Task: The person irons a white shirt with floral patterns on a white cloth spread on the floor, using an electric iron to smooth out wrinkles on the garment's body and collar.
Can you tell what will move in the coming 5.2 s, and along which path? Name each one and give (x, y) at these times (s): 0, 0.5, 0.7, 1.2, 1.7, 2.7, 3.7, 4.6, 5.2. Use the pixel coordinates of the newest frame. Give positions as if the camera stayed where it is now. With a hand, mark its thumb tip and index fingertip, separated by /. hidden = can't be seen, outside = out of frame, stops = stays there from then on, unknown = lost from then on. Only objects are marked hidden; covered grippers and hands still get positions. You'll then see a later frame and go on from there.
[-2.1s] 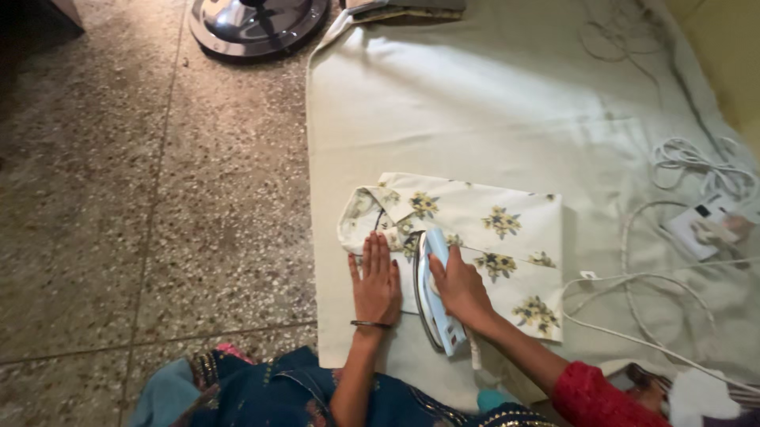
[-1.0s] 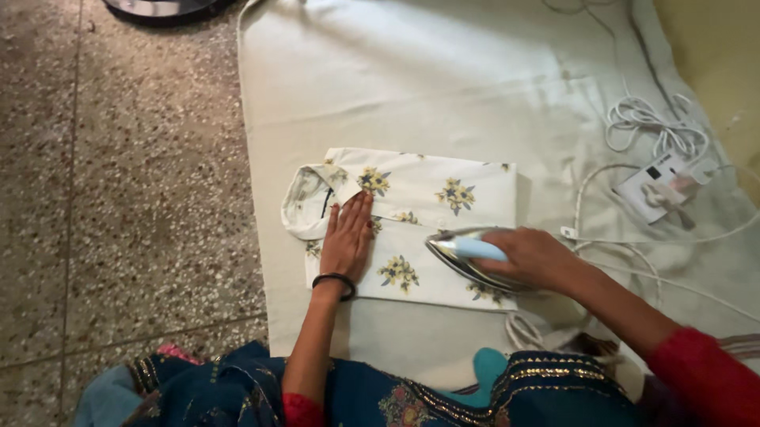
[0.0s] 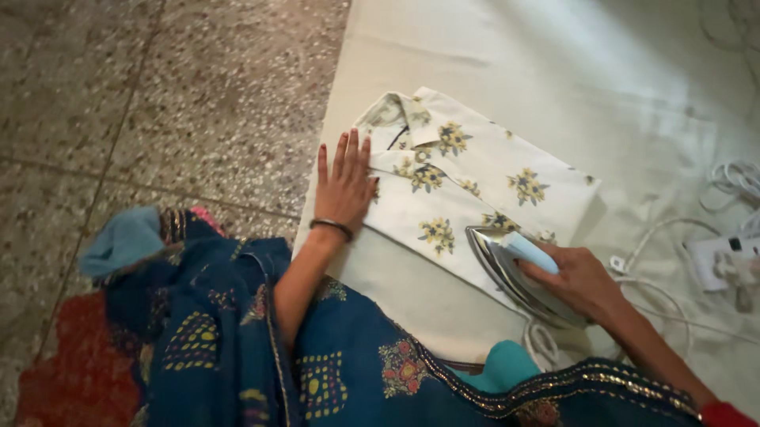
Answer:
light blue electric iron: (525, 275) (464, 257) (481, 274) (561, 200) (588, 190) (484, 88) (456, 70) (535, 108) (599, 139)
left hand: (379, 180)/(372, 139) (369, 207)/(370, 173) (378, 193)/(375, 165) (469, 166)/(473, 127) (464, 154)/(465, 116) (427, 184)/(427, 143) (393, 121)/(394, 126) (396, 128)/(395, 137) (418, 153)/(421, 121)
right hand: (521, 269)/(518, 250) (453, 259)/(459, 251) (474, 280)/(472, 266) (553, 168)/(562, 181) (580, 161)/(583, 173) (461, 63)/(476, 77) (436, 47)/(450, 56) (520, 82)/(534, 94) (588, 106)/(598, 130)

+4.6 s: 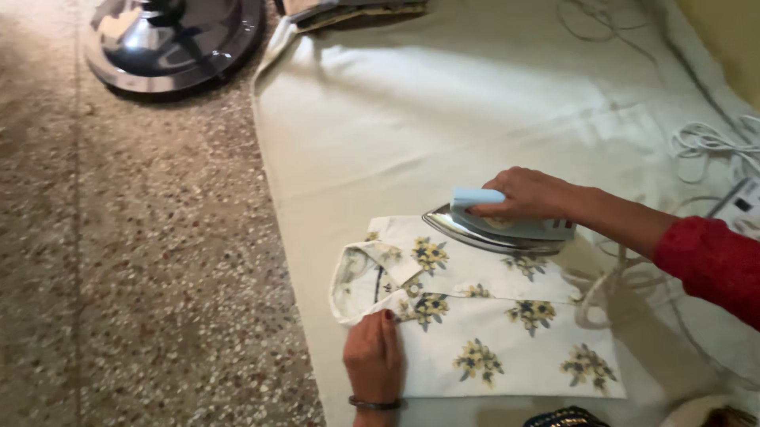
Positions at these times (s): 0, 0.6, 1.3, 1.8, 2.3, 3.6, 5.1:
light blue electric iron: (501, 223) (577, 220) (456, 277) (461, 292) (536, 346) (634, 299) (368, 247)
left hand: (386, 317)/(390, 323) (423, 333)/(408, 301) (419, 326)/(403, 290) (411, 323)/(403, 293) (435, 337)/(419, 297) (505, 313)/(489, 271) (363, 305)/(346, 296)
right hand: (475, 211)/(491, 208) (546, 197)/(565, 208) (452, 231)/(460, 239) (451, 246)/(459, 253) (514, 291)/(518, 294) (617, 240)/(614, 249) (357, 228)/(366, 224)

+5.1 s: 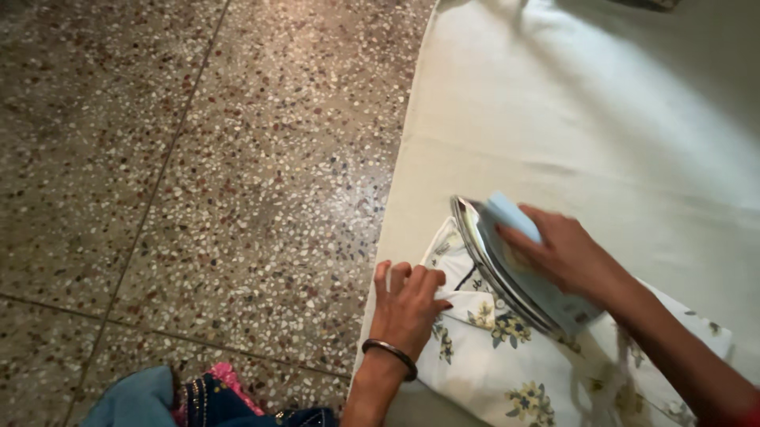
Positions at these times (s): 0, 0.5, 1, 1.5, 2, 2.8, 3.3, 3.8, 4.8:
light blue electric iron: (522, 264) (535, 292) (482, 348) (657, 282) (663, 213) (658, 232) stops
left hand: (450, 303)/(439, 284) (371, 279)/(369, 279) (387, 289)/(387, 299) (419, 294)/(417, 305) (424, 302)/(418, 292) (423, 304)/(409, 302) (424, 305)/(413, 299) (422, 299)/(399, 286) (427, 296)/(433, 291)
right hand: (502, 229)/(505, 227) (520, 271)/(531, 264) (462, 336)/(471, 319) (658, 254)/(651, 260) (587, 234)/(599, 209) (462, 340)/(470, 315) (472, 327)/(476, 318) (470, 323)/(472, 312) (475, 320)/(469, 313)

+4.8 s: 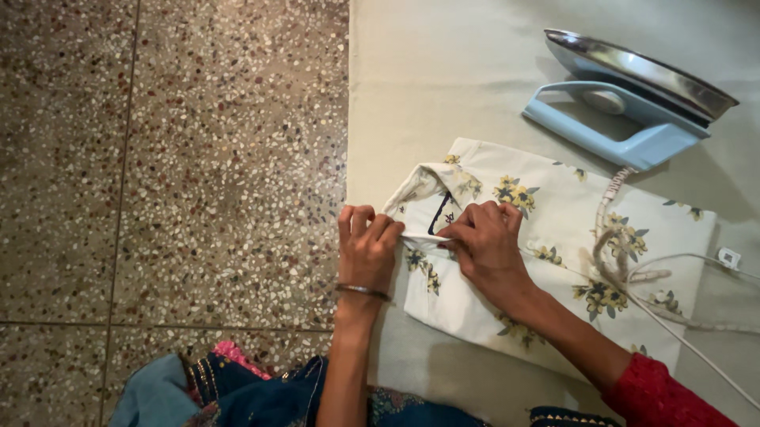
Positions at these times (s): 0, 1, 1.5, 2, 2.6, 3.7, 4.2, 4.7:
left hand: (396, 234)/(400, 226) (399, 227)/(398, 230) (399, 228)/(396, 228) (398, 232)/(386, 216) (399, 235)/(384, 220) (396, 223)/(397, 245) stops
right hand: (449, 244)/(440, 238) (407, 232)/(410, 236) (407, 231)/(408, 226) (404, 246)/(415, 231) (420, 250)/(421, 238) (422, 254)/(429, 248) (434, 201)/(440, 194) (394, 218)/(395, 212)

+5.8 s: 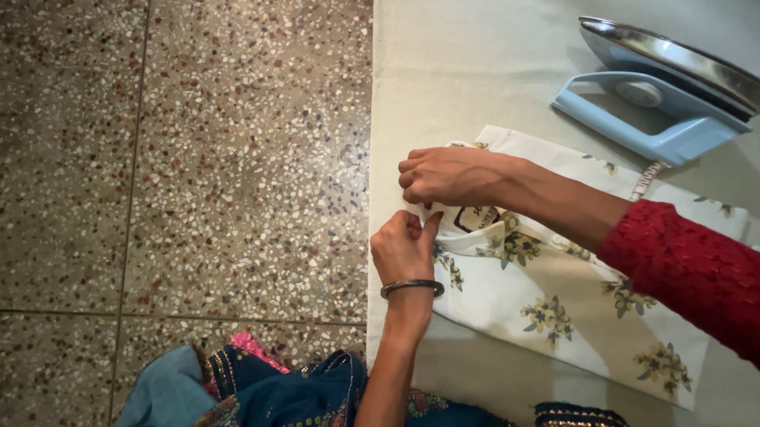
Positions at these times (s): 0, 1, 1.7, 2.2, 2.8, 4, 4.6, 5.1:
folded white floral shirt: (572, 259) (572, 259) (572, 259) (572, 259) (572, 259) (572, 259) (582, 271) (648, 347)
left hand: (435, 217)/(421, 229) (429, 216)/(422, 236) (438, 225)/(425, 241) (401, 191)/(409, 218) (418, 217)/(424, 197) (515, 379)/(558, 353) (483, 329)/(517, 302) outside/(552, 389)
right hand: (429, 206)/(431, 201) (464, 156)/(464, 153) (487, 147)/(471, 149) (567, 146)/(560, 126) (648, 301)/(644, 270) outside/(756, 424) outside/(758, 372) outside

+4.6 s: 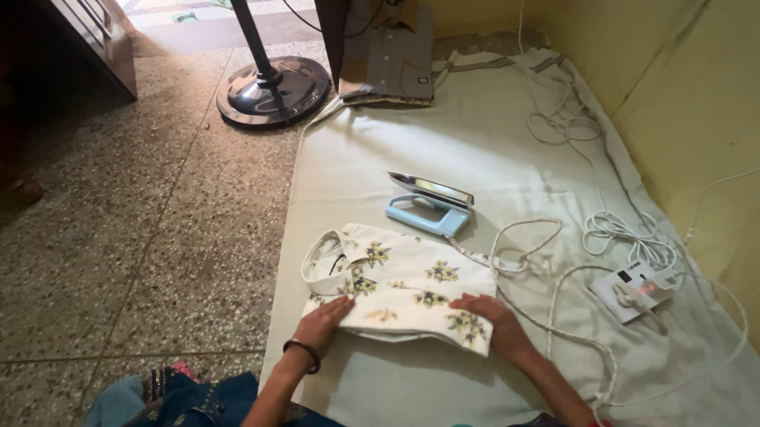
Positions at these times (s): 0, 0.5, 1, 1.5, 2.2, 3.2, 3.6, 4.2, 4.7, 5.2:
folded white floral shirt: (401, 289) (397, 298) (380, 323) (373, 321) (376, 322) (377, 317) (378, 317) (371, 320) stops
left hand: (332, 320)/(350, 301) (303, 294)/(307, 283) (330, 258)/(328, 252) (300, 237)/(296, 233) (281, 366)/(270, 359) (279, 368)/(265, 352) (284, 366)/(270, 359) (326, 350)/(333, 318) (314, 319)/(297, 294) (314, 324)/(302, 297)
right hand: (465, 320)/(454, 305) (476, 310)/(461, 287) (447, 271)/(444, 280) (466, 282)/(462, 277) (312, 290)/(312, 286) (282, 304)/(287, 288) (283, 304)/(289, 291) (358, 304)/(358, 290) (399, 335)/(419, 303) (408, 255)/(403, 232)

